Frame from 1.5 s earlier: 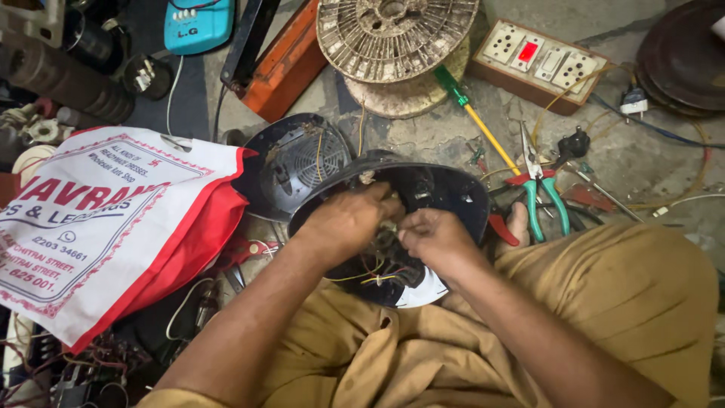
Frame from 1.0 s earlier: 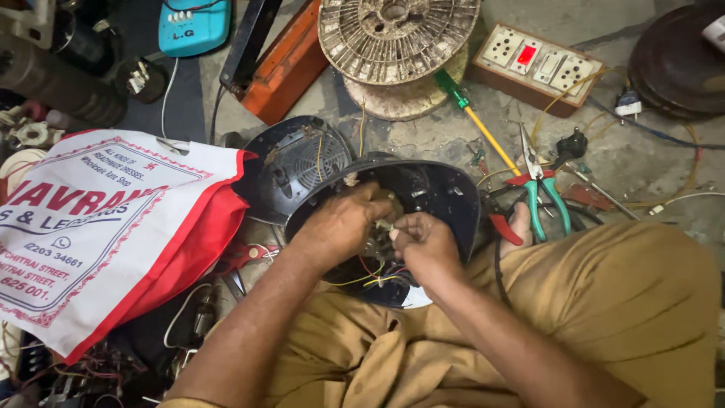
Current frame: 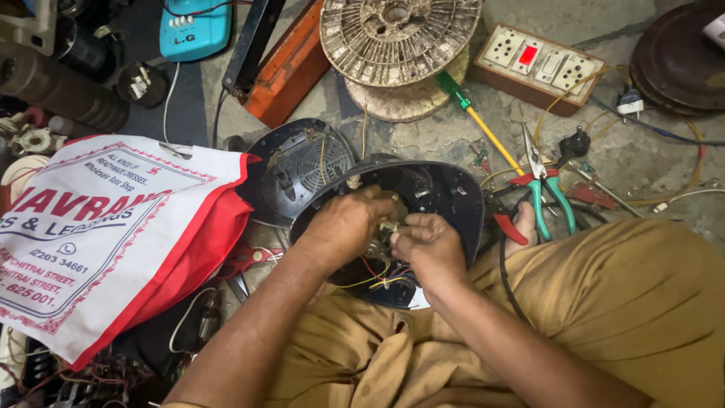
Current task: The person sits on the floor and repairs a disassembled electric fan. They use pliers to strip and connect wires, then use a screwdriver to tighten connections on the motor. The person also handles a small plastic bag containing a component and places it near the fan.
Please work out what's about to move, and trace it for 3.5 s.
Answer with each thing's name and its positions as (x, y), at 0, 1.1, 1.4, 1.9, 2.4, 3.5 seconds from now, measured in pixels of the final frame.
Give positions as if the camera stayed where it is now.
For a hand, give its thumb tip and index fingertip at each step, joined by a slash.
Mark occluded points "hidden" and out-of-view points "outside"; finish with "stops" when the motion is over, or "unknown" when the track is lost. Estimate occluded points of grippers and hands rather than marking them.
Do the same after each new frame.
black appliance housing with motor: (387, 233) (382, 229) (379, 225) (412, 204) (414, 155) (361, 149)
left hand: (379, 221)/(393, 214) (374, 235)/(394, 216) (378, 232)/(383, 216) (383, 224)/(381, 198) (405, 195)/(397, 169) (371, 157)/(375, 149)
right hand: (396, 237)/(407, 219) (399, 230)/(401, 226) (399, 226)/(399, 219) (404, 186)/(402, 186) outside (644, 346)/(654, 315)

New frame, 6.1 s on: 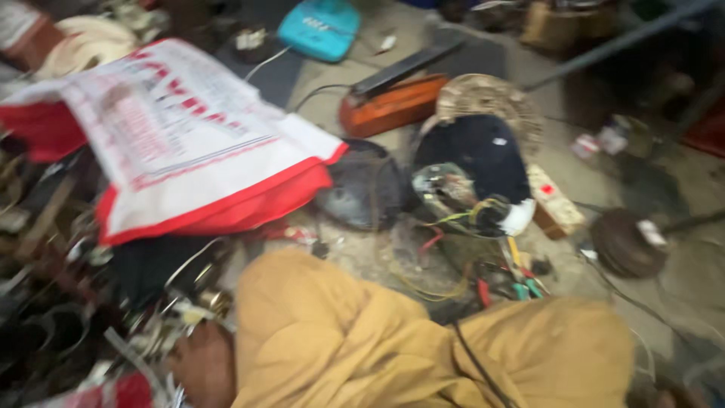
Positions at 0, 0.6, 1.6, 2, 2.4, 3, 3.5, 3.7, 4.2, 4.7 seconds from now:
black appliance housing with motor: (470, 176) (470, 176) (470, 176) (477, 186) (467, 222) (464, 257) (462, 255) (463, 258) (457, 258) (455, 260)
small translucent yellow screwdriver: hidden hidden outside (545, 238) (555, 254) (589, 309) (513, 299) (509, 292) (493, 283) (506, 278)
left hand: (217, 335)/(213, 335) (285, 255)/(276, 248) (363, 39)/(360, 43) (437, 185)/(420, 169) (420, 266)/(397, 236) (412, 289)/(394, 249) (452, 261)/(454, 241) (444, 254)/(448, 243) (443, 250)/(447, 245) (437, 254)/(447, 247)
right hand: (655, 384)/(658, 379) (642, 326)/(646, 310) outside (535, 231)/(536, 230) (539, 245)/(544, 242) (576, 278)/(576, 265) (494, 282)/(502, 273) (491, 277)/(498, 262) (477, 276)/(484, 265) (481, 267)/(480, 263)

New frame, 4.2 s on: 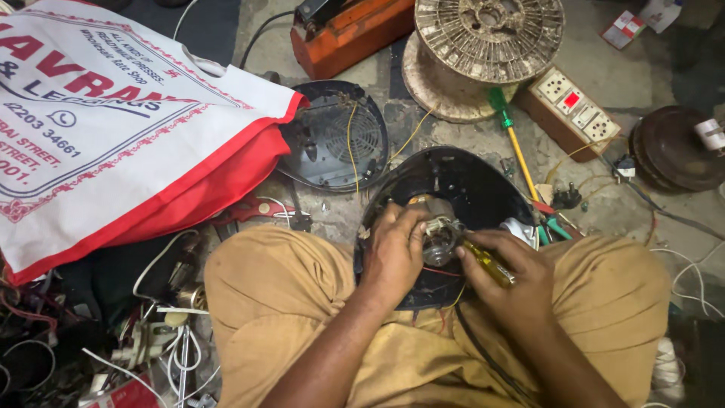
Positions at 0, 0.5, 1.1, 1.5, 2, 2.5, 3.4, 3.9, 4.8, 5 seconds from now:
small translucent yellow screwdriver: (485, 261) (500, 250) (500, 255) (473, 265) (471, 268) (463, 265) (473, 263) (473, 266) (468, 269) (461, 269)
right hand: (465, 254)/(473, 239) (469, 241)/(468, 234) (473, 244)/(476, 235) (453, 258)/(460, 245) (449, 256)/(459, 247) (442, 256)/(451, 247) (451, 255)/(457, 244) (448, 257)/(455, 247) (444, 258)/(450, 246) (444, 263)/(444, 246)

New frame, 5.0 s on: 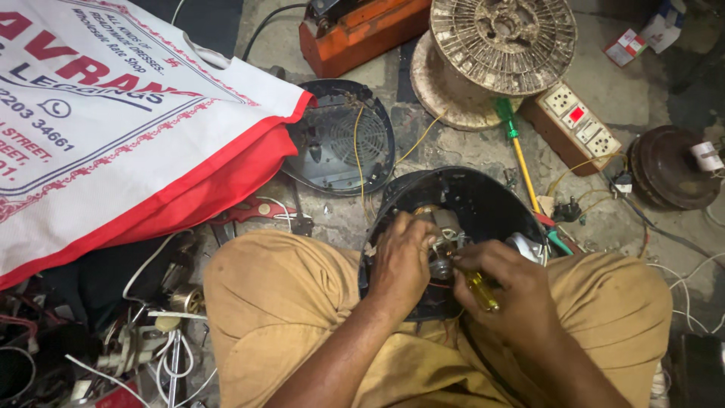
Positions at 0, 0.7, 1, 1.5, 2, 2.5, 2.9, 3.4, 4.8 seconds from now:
small translucent yellow screwdriver: (476, 286) (437, 299) (435, 304) (440, 315) (471, 302) (515, 257) (515, 262) (487, 255) (487, 253)
right hand: (457, 278)/(459, 261) (430, 316)/(434, 278) (440, 298)/(433, 277) (441, 297)/(435, 274) (457, 288)/(461, 268) (501, 252)/(505, 244) (499, 249)/(502, 253) (503, 251)/(497, 264) (505, 252)/(496, 266)

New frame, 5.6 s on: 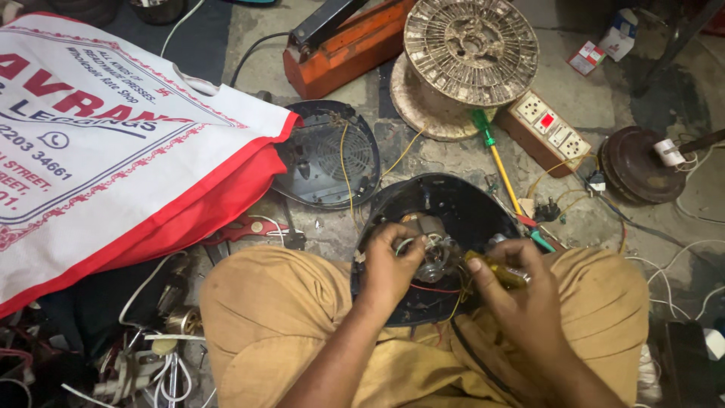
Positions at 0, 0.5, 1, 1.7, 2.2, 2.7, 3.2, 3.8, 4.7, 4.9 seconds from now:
small translucent yellow screwdriver: (494, 270) (458, 285) (460, 281) (488, 266) (471, 267) (465, 264) (435, 283) (465, 276) (438, 291) (432, 297)
right hand: (474, 266)/(489, 259) (446, 284)/(447, 265) (447, 282)/(448, 267) (473, 270)/(479, 247) (452, 266)/(462, 250) (444, 262)/(451, 246) (441, 286)/(432, 262) (445, 273)/(453, 255) (442, 302)/(432, 266) (440, 307)/(429, 270)

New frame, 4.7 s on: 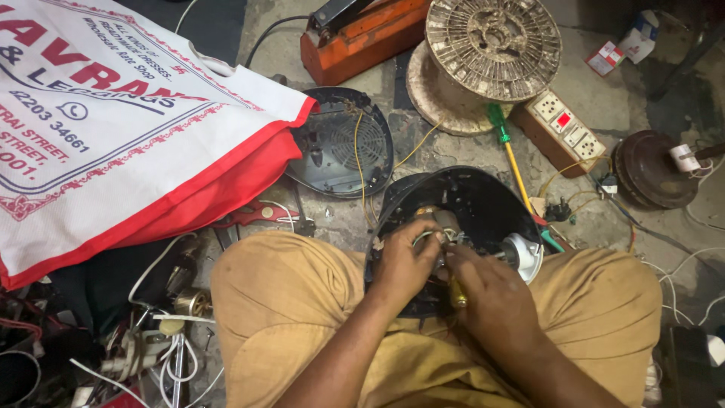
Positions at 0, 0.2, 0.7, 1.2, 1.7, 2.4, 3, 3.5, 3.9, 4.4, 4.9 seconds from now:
small translucent yellow screwdriver: (455, 286) (449, 291) (457, 287) (455, 293) (488, 297) (494, 264) (491, 272) (492, 276) (487, 275) (480, 293) (481, 291)
right hand: (458, 297)/(452, 260) (456, 302)/(448, 263) (461, 290)/(454, 256) (462, 305)/(455, 264) (468, 286)/(475, 264) (474, 258)/(476, 243) (471, 264)/(477, 250) (471, 266)/(479, 253) (465, 266)/(474, 252) (457, 277)/(463, 260) (458, 275)/(467, 258)

